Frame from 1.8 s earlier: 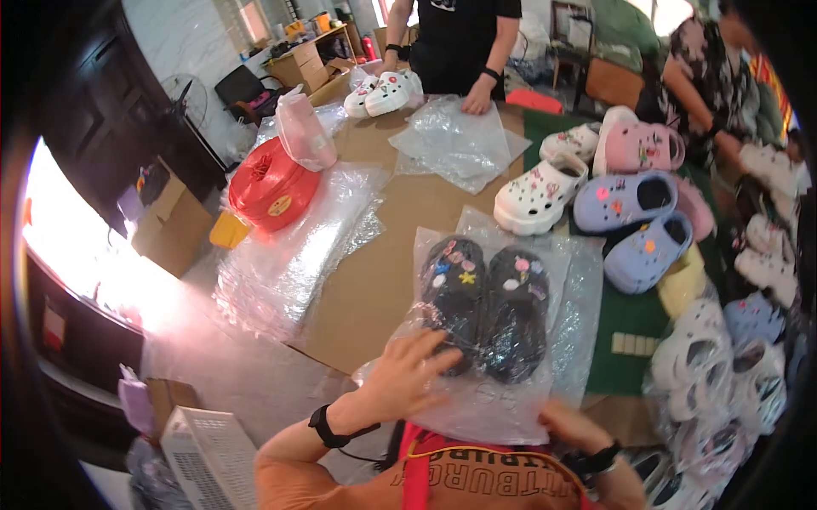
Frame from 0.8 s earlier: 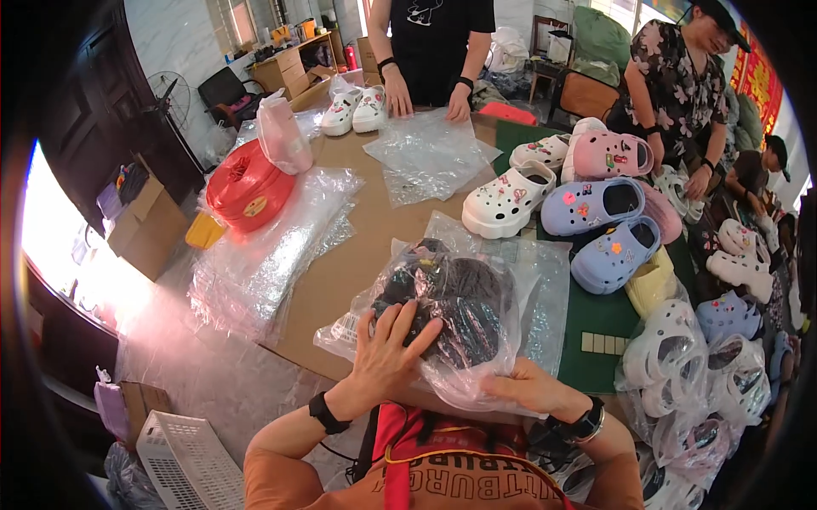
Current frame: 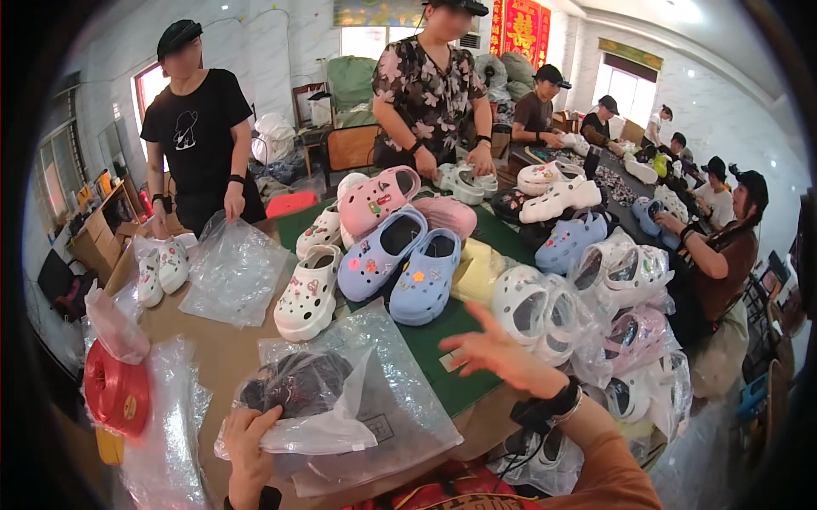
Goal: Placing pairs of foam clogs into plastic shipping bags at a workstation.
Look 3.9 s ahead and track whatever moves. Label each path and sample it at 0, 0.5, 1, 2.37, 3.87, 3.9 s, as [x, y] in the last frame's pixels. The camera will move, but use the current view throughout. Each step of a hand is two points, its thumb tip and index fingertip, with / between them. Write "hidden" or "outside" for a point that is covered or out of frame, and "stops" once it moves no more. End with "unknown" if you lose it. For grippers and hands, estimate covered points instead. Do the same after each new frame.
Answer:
black clogs in a plastic bag: [300, 389] [273, 398] [262, 422] [289, 442] [141, 274] [149, 282]
left hand: [274, 434]/[278, 412] [225, 426]/[223, 405] [206, 437]/[206, 423] [260, 466]/[256, 436] [125, 291]/[122, 290] [138, 298]/[135, 297]
right hand: [466, 346]/[468, 309] [475, 344]/[492, 311] [537, 301]/[534, 277] [409, 367]/[393, 341] [448, 429]/[436, 391] [449, 428]/[436, 390]

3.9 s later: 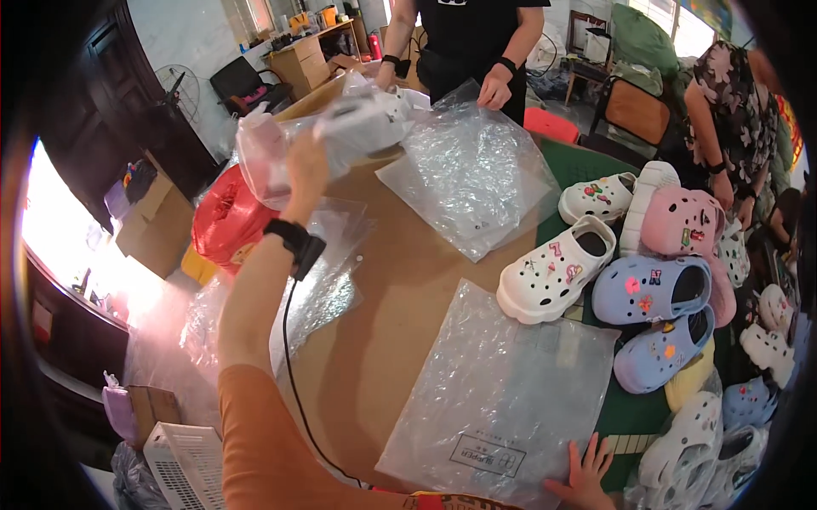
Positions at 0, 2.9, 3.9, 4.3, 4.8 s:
black clogs in a plastic bag: [357, 130] [382, 179] stops
right hand: [547, 485]/[574, 445] outside/[632, 497] outside outside outside

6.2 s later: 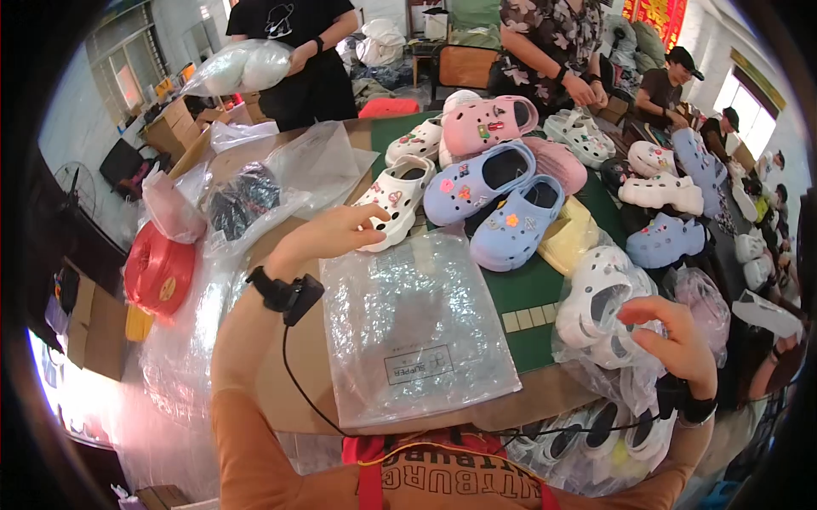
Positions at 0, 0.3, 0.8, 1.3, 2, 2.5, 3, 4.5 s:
pair of blue clogs with charms: [498, 204] [498, 204] [503, 202] [516, 206] [331, 323] [326, 339] [327, 340] [329, 323]
clear printed plastic bag: [414, 324] [414, 324] [414, 324] [414, 324] [414, 324] [428, 319] [427, 319] [542, 344]
left hand: [380, 237]/[381, 222] [486, 227]/[495, 204] [508, 230]/[517, 201] [508, 231]/[503, 196] [292, 287]/[299, 291] [279, 323]/[285, 312] [298, 356]/[302, 306] [426, 377]/[451, 331]
right hand: [637, 337]/[626, 308] [531, 380]/[524, 357] [507, 399]/[505, 379] [508, 390]/[504, 379] [497, 392]/[493, 375] [511, 382]/[508, 369] [506, 389]/[505, 368] [595, 355]/[565, 344]

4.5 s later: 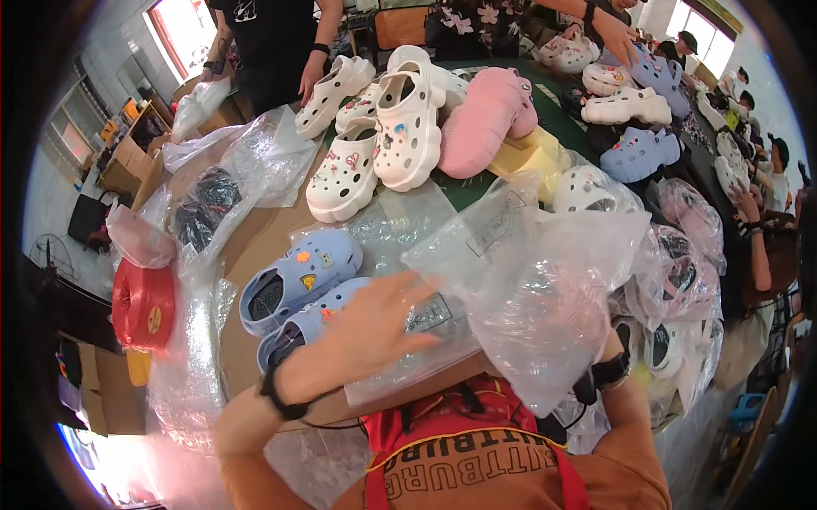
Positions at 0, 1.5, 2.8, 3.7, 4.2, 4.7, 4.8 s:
clear printed plastic bag: [536, 274] [499, 203] [474, 254] [457, 252] [452, 256] [446, 260] [441, 260]
left hand: [421, 334]/[435, 278] [410, 253]/[376, 220] [455, 245]/[444, 221] [336, 303]/[333, 262] [304, 339]/[283, 295] [301, 325]/[296, 298] [288, 305]/[288, 286]
right hand: [594, 275]/[561, 270] [531, 359]/[514, 328] [538, 255]/[551, 231] [537, 329]/[524, 305] [558, 309]/[555, 297] [559, 312]/[551, 314] [554, 314]/[547, 315]

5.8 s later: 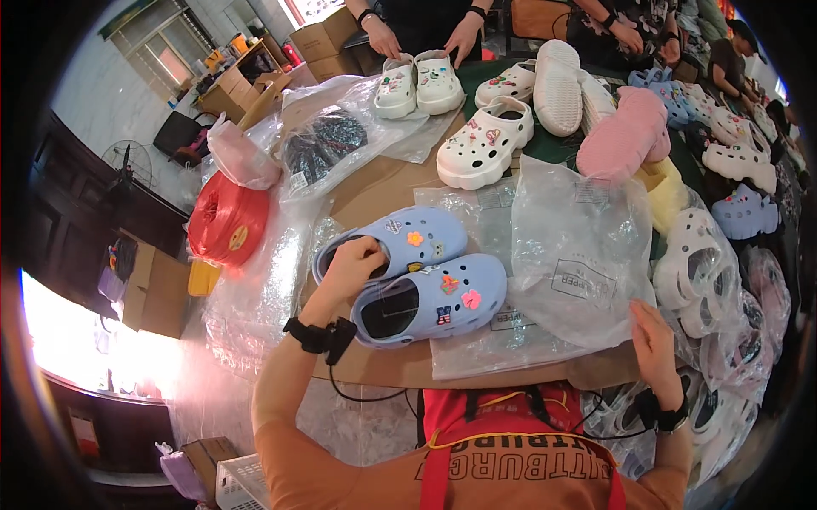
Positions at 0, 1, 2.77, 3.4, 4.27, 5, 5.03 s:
pair of blue clogs with charms: [411, 274] [433, 272] [433, 268] [433, 268] [435, 268] [415, 302] [416, 300]
clear printed plastic bag: [581, 249] [549, 197] [642, 168] [588, 218] [582, 134] [523, 167] [524, 168]
white tissue paper: hidden [411, 241] [653, 322] [627, 343] stops
left hand: [378, 256]/[376, 259] [399, 252]/[393, 250] [611, 281]/[619, 260] [614, 296]/[618, 272] [403, 284]/[413, 238] [378, 320]/[392, 295] [381, 319]/[392, 286]
right hand: [639, 328]/[634, 309] [501, 235]/[478, 217] [737, 194]/[733, 162] [656, 270]/[661, 246] [662, 138]/[663, 100] [597, 215]/[593, 171] [597, 217]/[591, 174]

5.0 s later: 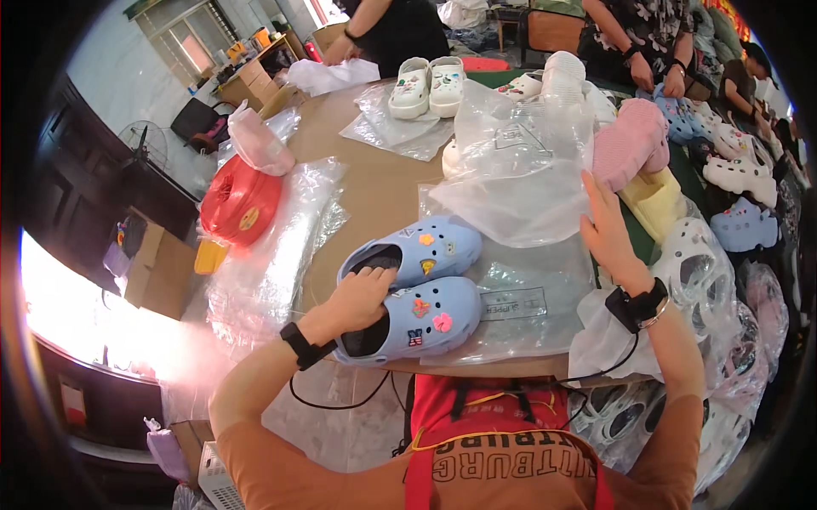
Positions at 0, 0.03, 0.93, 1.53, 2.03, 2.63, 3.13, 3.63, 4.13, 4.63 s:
pair of blue clogs with charms: [411, 287] [412, 285] [410, 288] [404, 292] [467, 321] [456, 286] [466, 273] [473, 264] [485, 268] [493, 270]
clear printed plastic bag: [521, 166] [522, 166] [512, 167] [518, 169] [521, 167] [534, 183] [550, 201] [548, 216] [553, 219] [560, 222]
left hand: [375, 302]/[390, 280] [377, 302]/[391, 272] [408, 272]/[394, 270] [385, 307]/[377, 287] [435, 334]/[440, 301] [447, 272]/[432, 267] [451, 269]/[436, 264] [458, 259]/[444, 255] [481, 269]/[471, 261] [448, 224]/[447, 221]
right hand: [590, 216]/[587, 172] [590, 217]/[585, 175] [583, 227]/[571, 196] [586, 232]/[580, 193] [580, 238]/[574, 196] [556, 284]/[531, 249] [543, 294]/[524, 257] [531, 306]/[514, 262] [534, 304]/[512, 274] [546, 324]/[521, 302]

